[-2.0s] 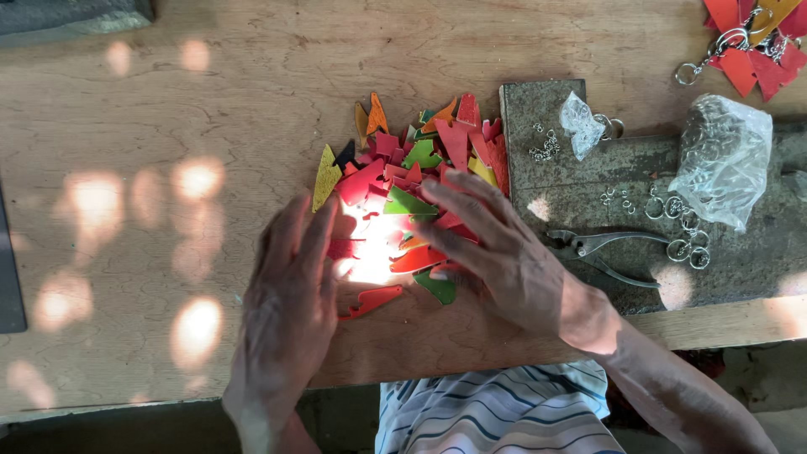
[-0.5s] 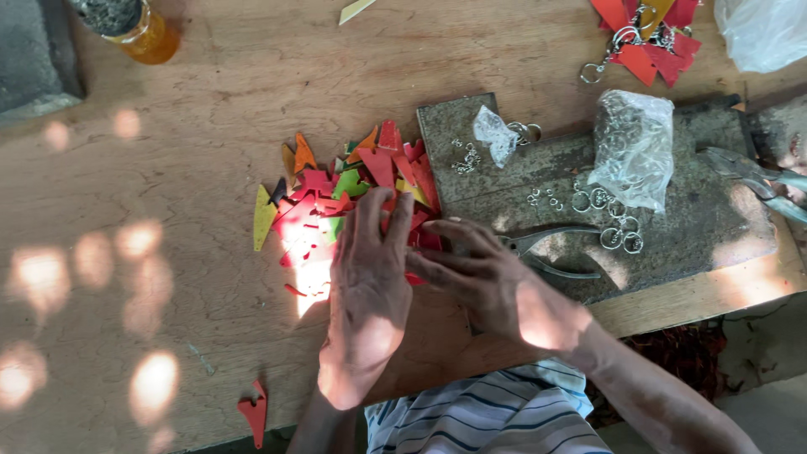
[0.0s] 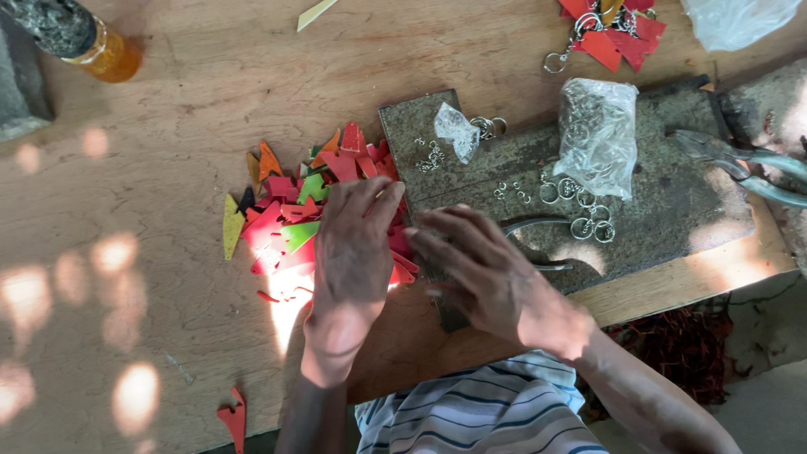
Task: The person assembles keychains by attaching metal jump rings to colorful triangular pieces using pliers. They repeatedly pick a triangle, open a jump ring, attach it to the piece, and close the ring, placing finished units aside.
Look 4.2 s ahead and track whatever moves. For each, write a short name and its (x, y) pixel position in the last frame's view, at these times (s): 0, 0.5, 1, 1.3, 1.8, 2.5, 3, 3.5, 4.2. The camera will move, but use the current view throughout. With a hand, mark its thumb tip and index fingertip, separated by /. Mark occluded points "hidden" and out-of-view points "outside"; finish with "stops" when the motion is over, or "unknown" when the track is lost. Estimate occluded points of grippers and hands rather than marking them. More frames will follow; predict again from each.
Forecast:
dark-handled slip-joint pliers: (523, 242) (479, 251) (484, 250) (495, 251) (522, 260) stops
red triangular piece: hidden hidden hidden (366, 194) (466, 197) (451, 210) (449, 214) stops
left hand: (379, 227)/(397, 181) (388, 207)/(391, 166) (394, 189)/(386, 184) (382, 181)/(376, 173) (473, 200)/(466, 191) (465, 206)/(463, 198) (464, 209)/(466, 193) (470, 209)/(470, 193) (473, 209)/(471, 192)
right hand: (424, 295)/(410, 228) (490, 270)/(475, 236) (492, 271)/(476, 239) (491, 275)/(478, 241) (525, 216)/(523, 207) (538, 195)/(510, 185) (539, 201)/(523, 185) (516, 214)/(503, 188) (515, 193)/(517, 194)

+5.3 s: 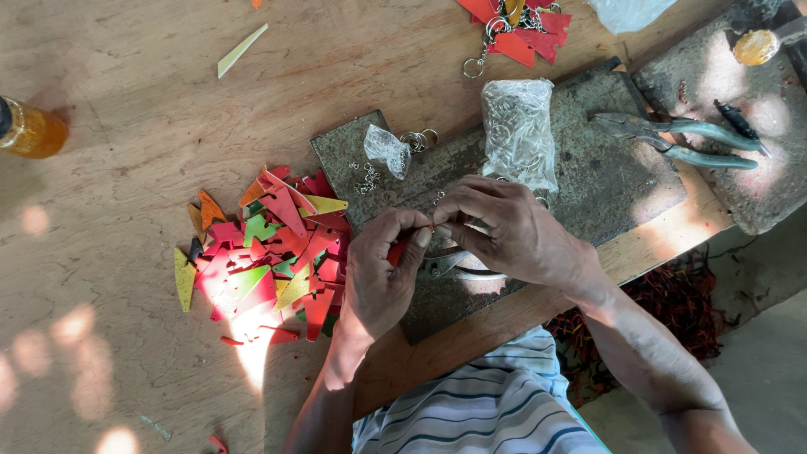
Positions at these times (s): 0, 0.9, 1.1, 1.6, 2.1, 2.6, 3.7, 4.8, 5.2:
red triangular piece: (400, 248) (427, 252) (418, 260) (428, 255) (417, 258) stops
small metal jump ring: (432, 226) (430, 223) (429, 226) (437, 239) (434, 229) (427, 222) (425, 222) (417, 217) (420, 217)
metal key ring with chain: (490, 187) (490, 187) (490, 187) (490, 187) (490, 187) (476, 199) (447, 201) (434, 207) (433, 203)
left hand: (428, 232)/(426, 226) (421, 235)/(422, 218) (426, 236)/(430, 231) (434, 245)/(437, 240) (424, 234)/(431, 227) (419, 231)/(424, 224) (422, 231)/(426, 229) (414, 225)/(417, 222) (416, 227)/(419, 223)
right hand: (445, 232)/(443, 219) (442, 230)/(445, 225) (439, 231)/(440, 222) (455, 247)/(443, 231) (519, 193)/(496, 177) (476, 208)/(478, 200) (442, 212)/(435, 201) (422, 216)/(418, 206) (423, 212)/(421, 201)

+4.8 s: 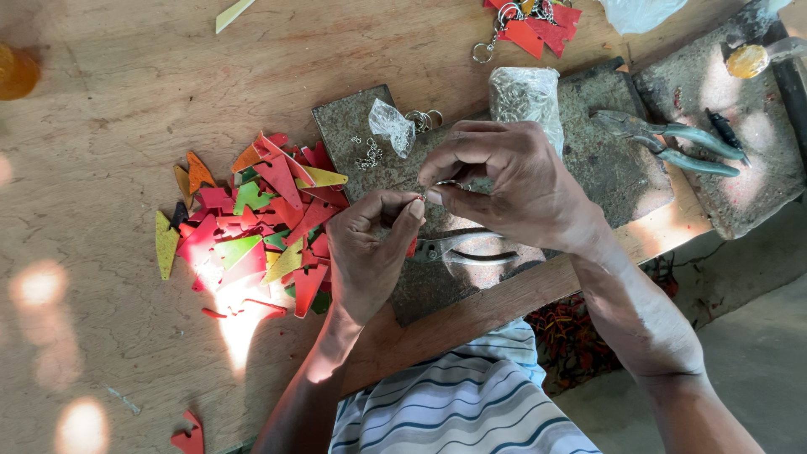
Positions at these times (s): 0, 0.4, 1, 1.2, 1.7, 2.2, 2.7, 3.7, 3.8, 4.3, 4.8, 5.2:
dark-handled slip-joint pliers: (454, 247) (454, 247) (454, 247) (454, 247) (454, 247) (454, 247) (454, 247) (454, 247) (451, 250) (472, 238) (476, 150) (463, 140)
red triangular piece: (414, 237) (415, 237) (416, 233) (416, 236) (411, 231) (406, 225) (401, 219) (399, 219) (400, 219) (391, 220) (411, 223) (407, 227)
metal key ring with chain: (450, 184) (449, 179) (445, 181) (469, 187) hidden hidden hidden hidden hidden hidden hidden hidden
left hand: (419, 205)/(421, 202) (421, 206)/(423, 203) (422, 209)/(426, 199) (423, 209)/(428, 201) (425, 221)/(432, 186) (419, 207)/(415, 192) (423, 208)/(414, 192) (407, 202)/(404, 185) (408, 202)/(405, 185) (406, 203)/(400, 191) (424, 220)/(418, 197) (428, 217)/(422, 195)
right hand: (432, 194)/(430, 183) (433, 191)/(433, 178) (441, 195)/(429, 173) (431, 204)/(426, 191) (435, 211)/(437, 198) (428, 199)/(438, 189) (422, 202)/(435, 185) (461, 281)/(453, 206) (460, 273)/(452, 221) (490, 264)/(479, 230) (435, 205)/(463, 180) (434, 203)/(451, 177)

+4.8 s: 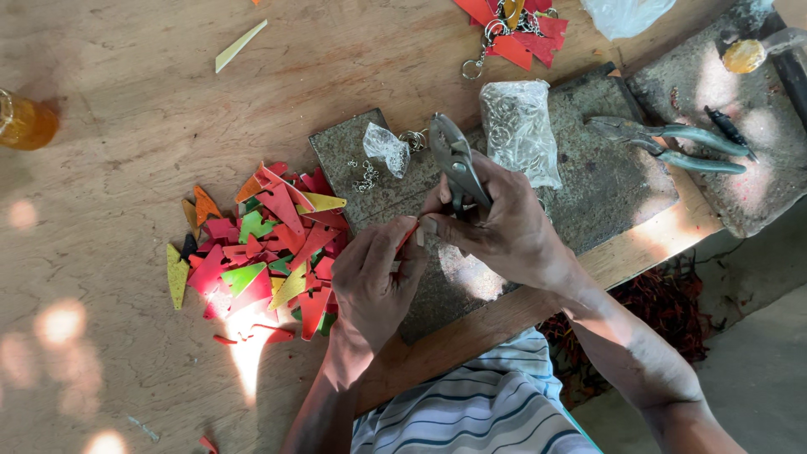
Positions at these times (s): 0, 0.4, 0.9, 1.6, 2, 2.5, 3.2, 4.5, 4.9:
dark-handled slip-joint pliers: (459, 170) (447, 161) (442, 172) (443, 163) (454, 159) (472, 226) (463, 236) (452, 235) (457, 233)
left hand: (418, 239)/(409, 217) (422, 236)/(413, 215) (436, 255)/(422, 202) (421, 233)/(414, 223) (423, 237)/(418, 221) (414, 243)/(409, 222) (415, 238)/(413, 219) (413, 238)/(407, 220) (413, 240)/(413, 223)
right hand: (426, 224)/(450, 199) (425, 222)/(439, 197) (424, 226)/(437, 193) (425, 228)/(440, 199) (427, 226)/(441, 195) (466, 238)/(468, 220) (477, 256)/(460, 225) (477, 248)/(461, 224) (481, 247)/(469, 223)

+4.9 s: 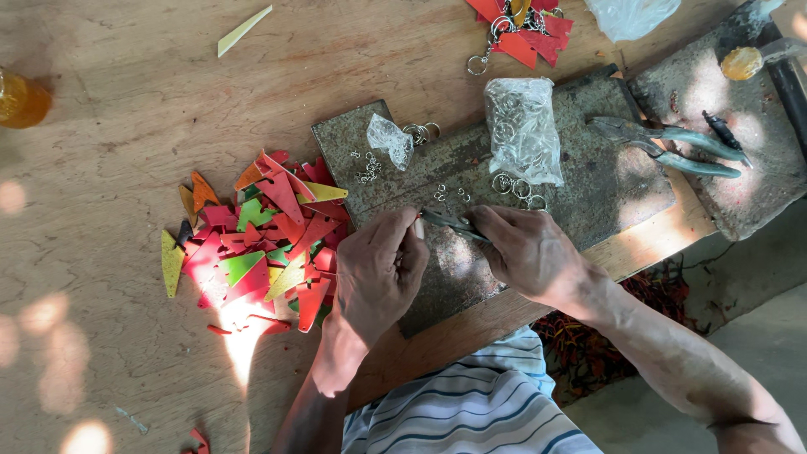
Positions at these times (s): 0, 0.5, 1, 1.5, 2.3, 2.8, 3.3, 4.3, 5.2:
dark-handled slip-joint pliers: (462, 227) (470, 218) (471, 218) (467, 199) (477, 212) (471, 222) (468, 225) (463, 225) (472, 201)
red triangular piece: (409, 235) (406, 234) (404, 233) (402, 233) (422, 228) (419, 222) (418, 220) (418, 221) (428, 224)
left hand: (417, 233)/(418, 216) (418, 231)/(420, 211) (417, 237)/(422, 217) (415, 218)/(416, 206) (423, 230)/(428, 199) (410, 230)/(416, 210) (420, 230)/(419, 212) (423, 231)/(422, 215) (426, 230)/(425, 210)
right hand: (483, 242)/(472, 219) (490, 234)/(473, 198) (489, 229)/(480, 200) (491, 198)/(480, 182) (436, 236)/(444, 218) (474, 234)/(466, 203) (479, 245)/(462, 205) (481, 227)/(481, 224) (441, 231)/(442, 223)

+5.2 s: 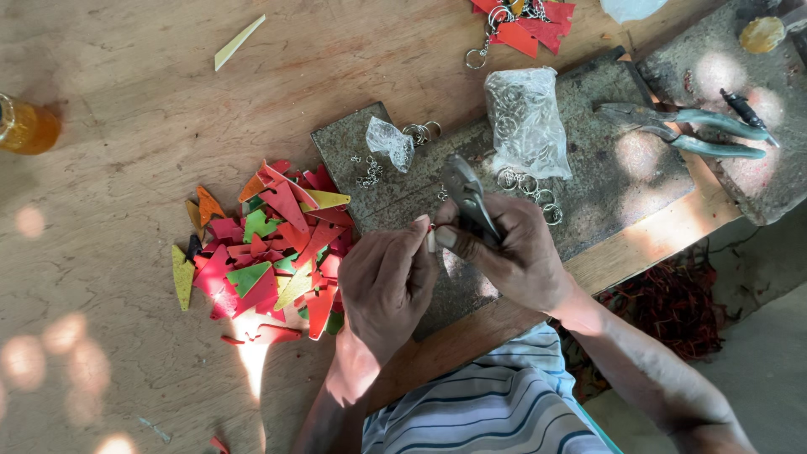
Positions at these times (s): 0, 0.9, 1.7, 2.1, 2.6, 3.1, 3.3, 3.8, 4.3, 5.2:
dark-handled slip-joint pliers: (473, 204) (464, 202) (473, 209) (473, 206) (478, 209) (507, 241) (505, 242) (500, 235) (500, 238) (497, 247)
red triangular piece: (429, 231) (433, 235) (447, 243) (443, 245) (444, 246) (413, 271) (413, 269) hidden hidden hidden
small metal jump ring: (432, 226) (437, 228) (452, 240) (448, 240) (449, 242) (456, 239) (455, 240) (449, 234) (450, 236) (449, 244)
left hand: (428, 236)/(424, 217) (435, 247)/(431, 227) (449, 264)/(444, 238) (444, 253)/(438, 234) (441, 257)/(440, 241) (434, 270)/(453, 235) (432, 265)/(450, 234) (428, 260)/(443, 233) (431, 257)/(444, 236) (428, 263)/(447, 237)
right hand: (443, 237)/(443, 228) (463, 235)/(450, 225) (468, 250)/(460, 238) (458, 241)/(460, 234) (462, 244)/(461, 235) (525, 259)/(514, 246) (525, 265)/(499, 235) (531, 257)/(508, 233) (525, 260)/(522, 245) (514, 260)/(510, 256)

